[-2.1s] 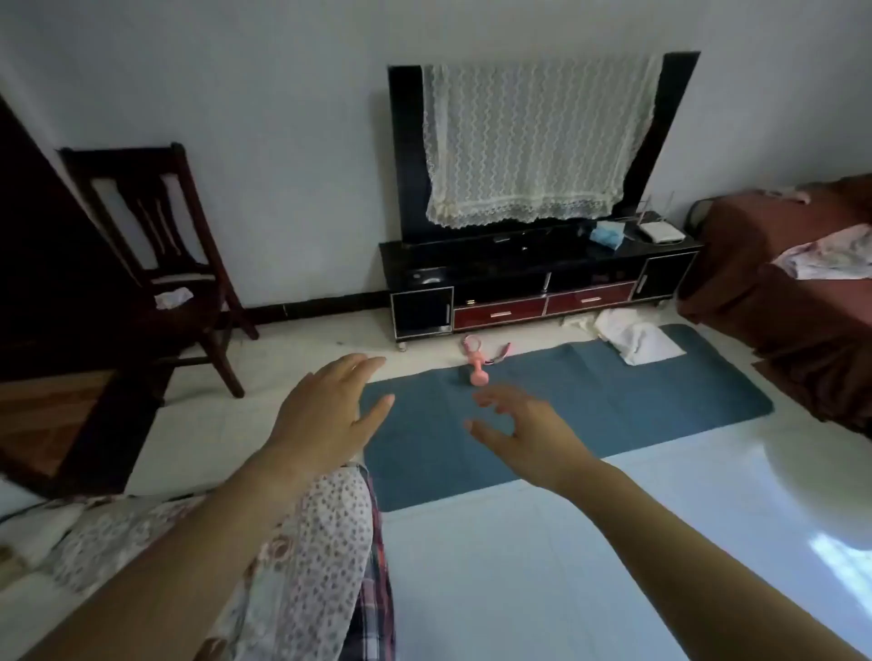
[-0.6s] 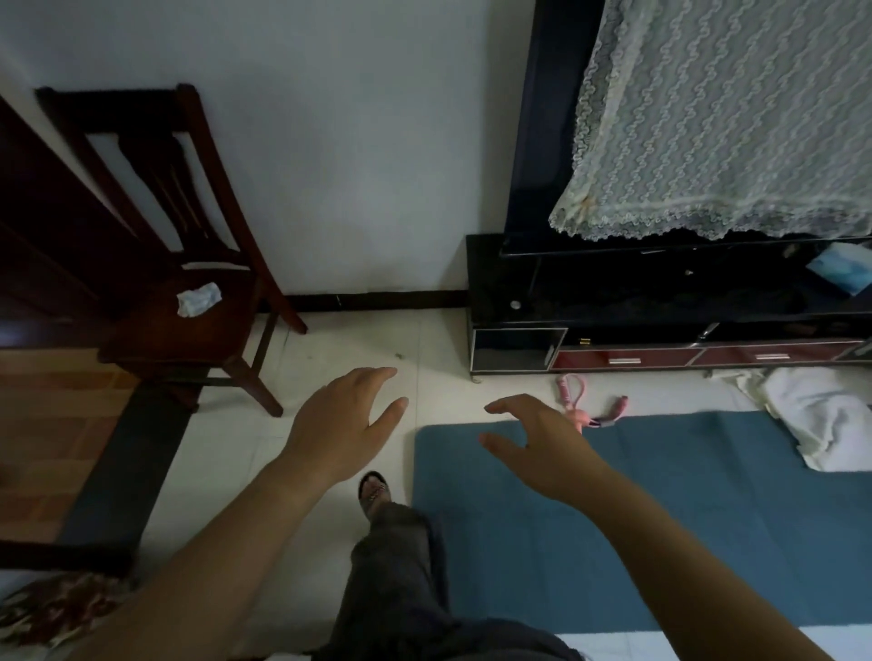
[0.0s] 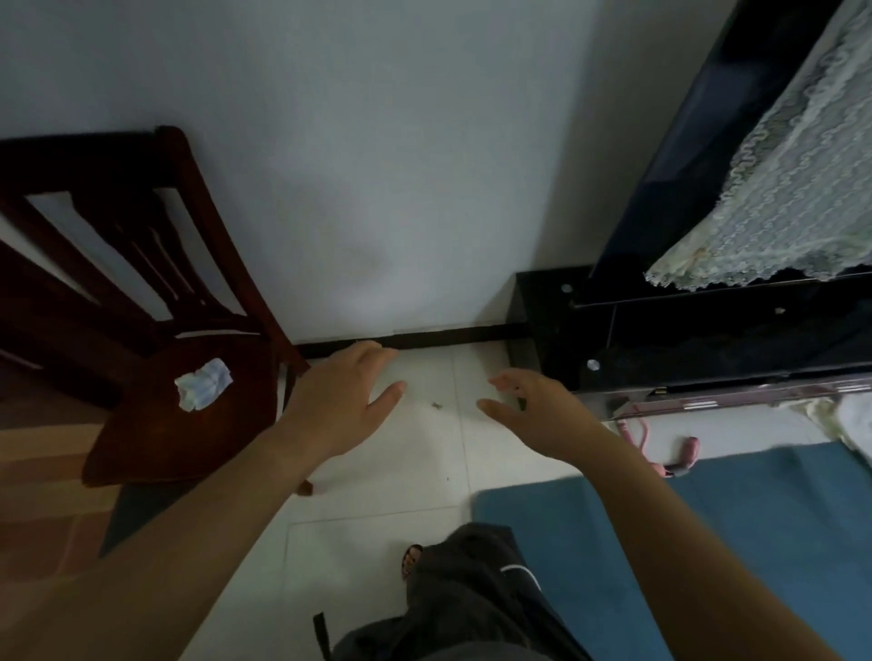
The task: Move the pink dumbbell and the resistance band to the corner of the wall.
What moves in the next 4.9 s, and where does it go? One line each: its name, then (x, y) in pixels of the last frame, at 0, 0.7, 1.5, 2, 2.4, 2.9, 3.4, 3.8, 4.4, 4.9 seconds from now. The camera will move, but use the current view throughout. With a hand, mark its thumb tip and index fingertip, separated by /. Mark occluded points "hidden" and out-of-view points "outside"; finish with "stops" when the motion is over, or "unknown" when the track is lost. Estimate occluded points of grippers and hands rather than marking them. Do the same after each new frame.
pink dumbbell: (655, 489) (655, 489) (655, 489) (655, 489) (655, 489) (651, 491) (652, 493) (634, 492) (567, 496) (549, 499)
left hand: (410, 381)/(396, 348) (540, 241)/(542, 236) (695, 349)/(718, 351) (685, 464)/(700, 460) (647, 476)/(656, 471) (641, 479)/(657, 473) (643, 479)/(664, 476) (625, 478)/(645, 475) (556, 488)/(570, 477) (541, 487)/(555, 477)
right hand: (480, 403)/(488, 377) (577, 284)/(589, 285) (698, 381)/(717, 399) (687, 495)/(706, 507) (645, 502)/(657, 509) (642, 500)/(664, 510) (645, 502)/(673, 512) (631, 507)/(657, 511) (565, 512)/(587, 506) (547, 516)/(564, 513)

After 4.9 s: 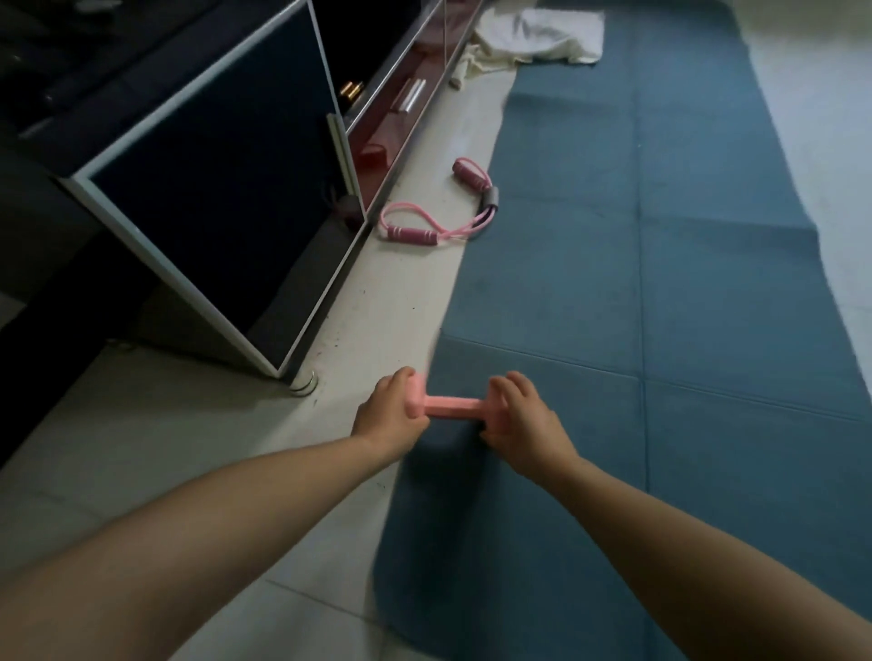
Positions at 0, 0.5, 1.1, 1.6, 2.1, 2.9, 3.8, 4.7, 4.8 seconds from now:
pink dumbbell: (454, 408) (400, 452) (391, 460) (164, 491) (60, 496) (69, 485) (69, 466) stops
left hand: (422, 412)/(416, 372) (356, 454)/(354, 407) (347, 477)/(345, 418) (95, 529)/(95, 472) outside (8, 526)/outside (324, 389)/(337, 352) (468, 299)/(464, 281) (474, 292)/(470, 277)
right hand: (487, 433)/(494, 391) (414, 483)/(436, 418) (402, 488)/(421, 433) (167, 495)/(167, 454) (37, 487)/(45, 453) (67, 503)/(78, 438) (397, 378)/(411, 345) (520, 333)/(551, 304) (528, 337)/(558, 308)

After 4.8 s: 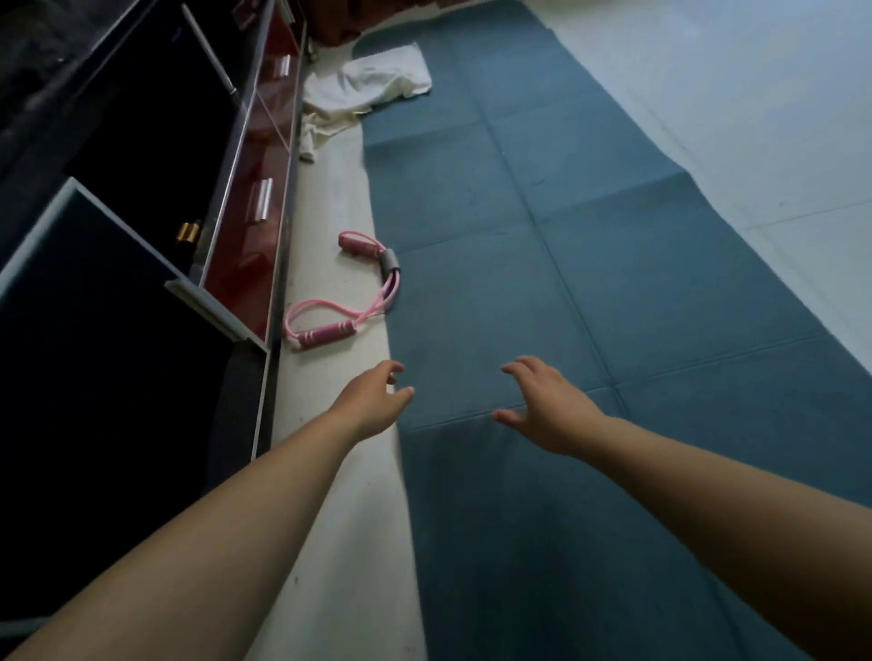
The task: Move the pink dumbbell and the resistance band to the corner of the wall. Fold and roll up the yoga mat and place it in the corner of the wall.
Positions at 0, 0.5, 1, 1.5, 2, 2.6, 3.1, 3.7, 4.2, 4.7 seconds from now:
pink resistance band: (379, 301) (379, 301) (379, 301) (384, 303) (379, 353) (326, 526) outside outside outside outside
left hand: (413, 384)/(402, 366) (386, 396)/(381, 374) (396, 346)/(400, 331) (382, 325)/(371, 315) (377, 365)/(370, 368) (321, 544)/(315, 549) outside outside outside outside
right hand: (488, 411)/(503, 362) (434, 399)/(453, 357) (441, 399)/(457, 363) (444, 402)/(461, 369) (454, 410)/(463, 368) (338, 526)/(329, 494) outside outside outside outside

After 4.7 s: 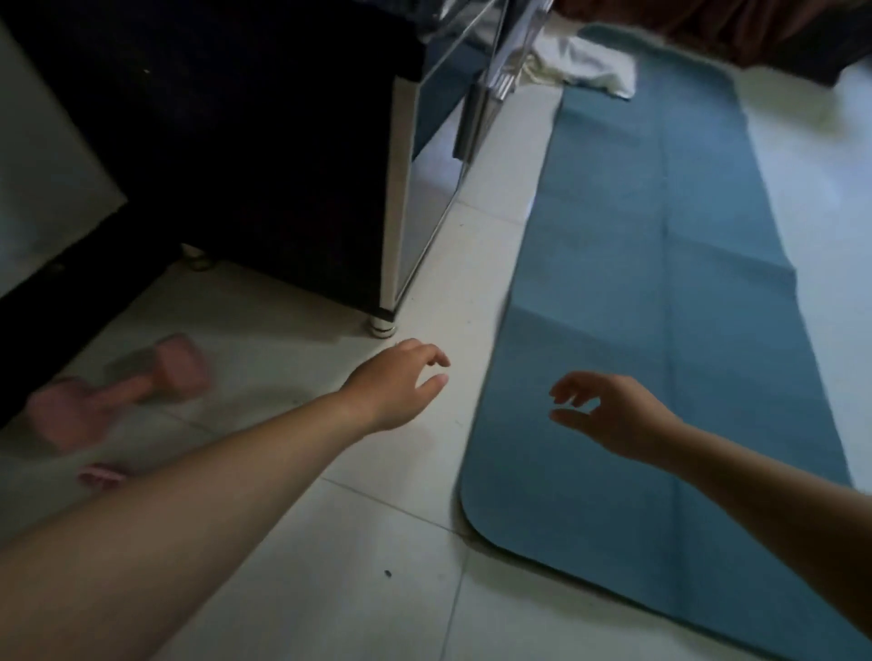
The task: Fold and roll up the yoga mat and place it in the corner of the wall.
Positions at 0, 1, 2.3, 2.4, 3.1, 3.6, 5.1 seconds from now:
blue and green yoga mat: (661, 259) (661, 259) (661, 259) (661, 259) (660, 286) (670, 279) (673, 260)
left hand: (448, 370)/(450, 358) (609, 359)/(599, 342) (519, 413)/(496, 380) (522, 412)/(499, 378) (535, 386)/(527, 356) (576, 378)/(577, 349) (640, 326)/(638, 319)
right hand: (550, 416)/(552, 401) (649, 406)/(650, 387) (625, 445)/(632, 411) (639, 457)/(646, 424) (624, 521)/(617, 469) (661, 502)/(637, 438) (715, 430)/(715, 415)

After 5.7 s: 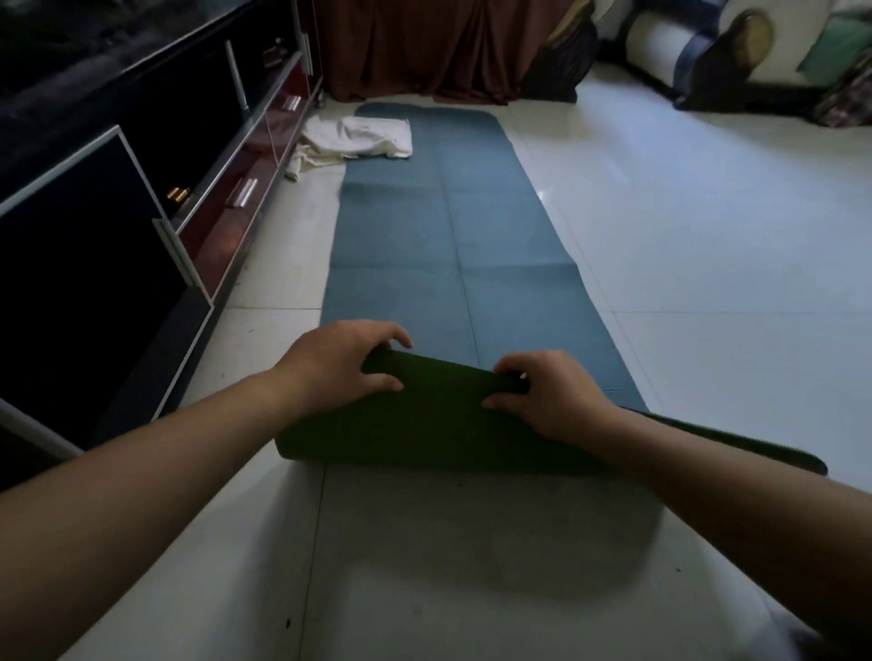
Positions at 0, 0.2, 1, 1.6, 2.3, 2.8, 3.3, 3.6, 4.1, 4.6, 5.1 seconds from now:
blue and green yoga mat: (461, 279) (466, 292) (445, 262) (471, 255) (466, 264) (466, 266) (464, 268) (464, 262) (465, 257) (466, 242) (468, 220)
left hand: (401, 379)/(411, 339) (402, 385)/(406, 359) (379, 298)/(379, 277) (428, 346)/(410, 315) (449, 340)/(443, 325) (459, 348)/(449, 337) (446, 365)/(447, 345) (448, 360)/(448, 339) (448, 373)/(447, 361) (436, 338)/(444, 314) (440, 264)/(439, 246)
right hand: (484, 399)/(486, 374) (493, 409)/(494, 372) (450, 384)/(466, 308) (446, 319)/(450, 287) (478, 336)/(476, 317) (480, 345)/(477, 325) (480, 362)/(472, 343) (479, 358)/(472, 337) (492, 381)/(477, 350) (496, 327)/(493, 309) (509, 268)/(509, 254)

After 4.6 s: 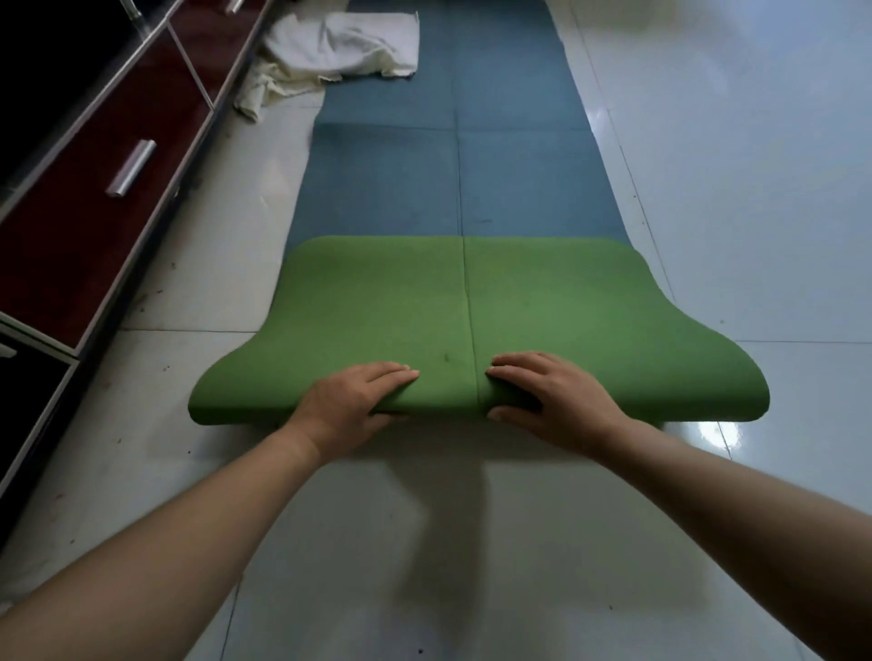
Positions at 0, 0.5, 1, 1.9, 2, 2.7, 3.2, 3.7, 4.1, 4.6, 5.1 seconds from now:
blue and green yoga mat: (463, 238) (465, 201) (456, 208) (434, 277) (432, 270) (413, 261) (405, 208) (485, 168) (498, 156) (445, 158) (434, 159)
left hand: (396, 420)/(413, 375) (381, 335)/(393, 284) (368, 348)/(377, 314) (329, 404)/(341, 345) (329, 378)/(339, 327) (332, 344)/(331, 319) (332, 206)/(330, 198) (401, 166)/(371, 148) (443, 162)/(432, 124) (411, 200)/(415, 174) (383, 246)/(387, 222)
right hand: (489, 414)/(490, 372) (514, 329)/(516, 300) (519, 351)/(516, 324) (497, 384)/(499, 334) (492, 364)/(503, 316) (485, 355)/(494, 308) (500, 222)/(516, 191) (490, 162)/(494, 144) (516, 150)/(525, 141) (459, 187)/(483, 181) (444, 231)/(460, 210)

